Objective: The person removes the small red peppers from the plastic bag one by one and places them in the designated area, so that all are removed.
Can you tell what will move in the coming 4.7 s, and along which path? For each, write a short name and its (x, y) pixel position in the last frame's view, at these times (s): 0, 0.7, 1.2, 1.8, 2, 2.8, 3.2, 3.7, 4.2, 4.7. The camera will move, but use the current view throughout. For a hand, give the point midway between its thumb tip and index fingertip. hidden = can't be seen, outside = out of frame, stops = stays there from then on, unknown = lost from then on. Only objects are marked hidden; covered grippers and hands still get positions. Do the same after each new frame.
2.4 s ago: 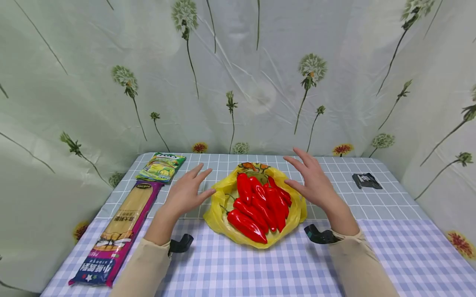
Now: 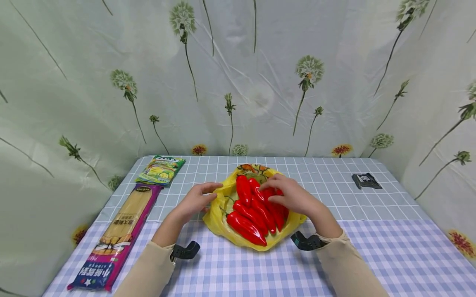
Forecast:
small red pepper: (275, 210) (275, 193) (290, 182) (304, 175) (306, 176) (311, 177) (313, 181) (318, 185) (318, 187) (310, 189)
right hand: (262, 197) (271, 182) (283, 168) (298, 163) (300, 164) (306, 165) (309, 171) (313, 177) (312, 180) (308, 181)

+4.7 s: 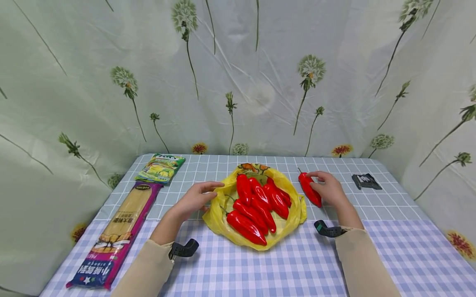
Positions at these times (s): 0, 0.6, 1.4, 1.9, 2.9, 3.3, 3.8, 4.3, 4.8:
right hand: (308, 181) (307, 182) (311, 173) (301, 164) (261, 180) (249, 188) (241, 191) stops

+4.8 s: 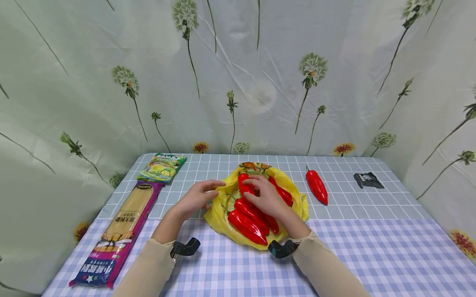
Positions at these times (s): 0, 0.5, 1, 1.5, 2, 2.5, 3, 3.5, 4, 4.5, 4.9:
small red pepper: (246, 187) (250, 186) (256, 184) (269, 173) (284, 165) (298, 161) (311, 159) (322, 164) (327, 171) (330, 178) (330, 182)
right hand: (241, 190) (246, 188) (254, 184) (266, 174) (281, 166) (293, 161) (309, 158) (320, 160) (326, 166) (329, 172) (328, 177)

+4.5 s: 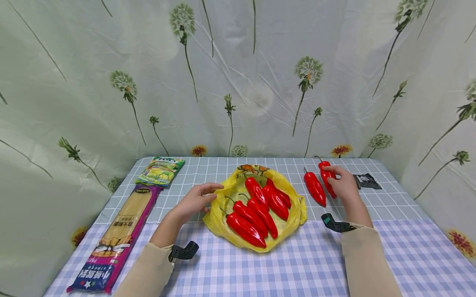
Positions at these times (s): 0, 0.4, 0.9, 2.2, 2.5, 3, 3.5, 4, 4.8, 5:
right hand: (326, 173) (326, 178) (323, 180) (303, 163) (293, 164) (274, 173) (263, 196) (257, 206) (252, 210) (251, 211)

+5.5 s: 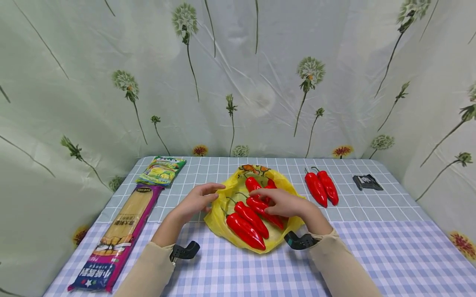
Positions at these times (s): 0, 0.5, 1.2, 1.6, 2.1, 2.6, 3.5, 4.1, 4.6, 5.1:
small red pepper: (265, 212) (267, 204) (275, 192) (281, 186) (287, 180) (298, 176) (313, 171) (321, 170) (328, 174) (338, 177)
right hand: (255, 206) (260, 196) (268, 184) (275, 178) (280, 171) (293, 165) (310, 160) (317, 160) (322, 163) (334, 161)

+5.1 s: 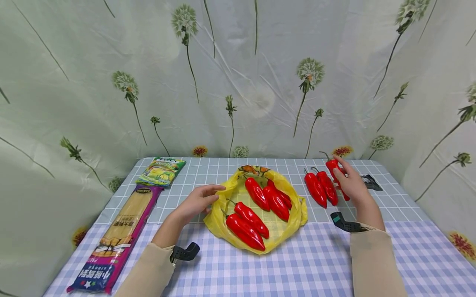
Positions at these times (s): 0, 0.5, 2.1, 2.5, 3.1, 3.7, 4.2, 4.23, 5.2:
right hand: (333, 162) (338, 166) (339, 180) (339, 179) (335, 172) (316, 164) (296, 168) (295, 169) (262, 191)

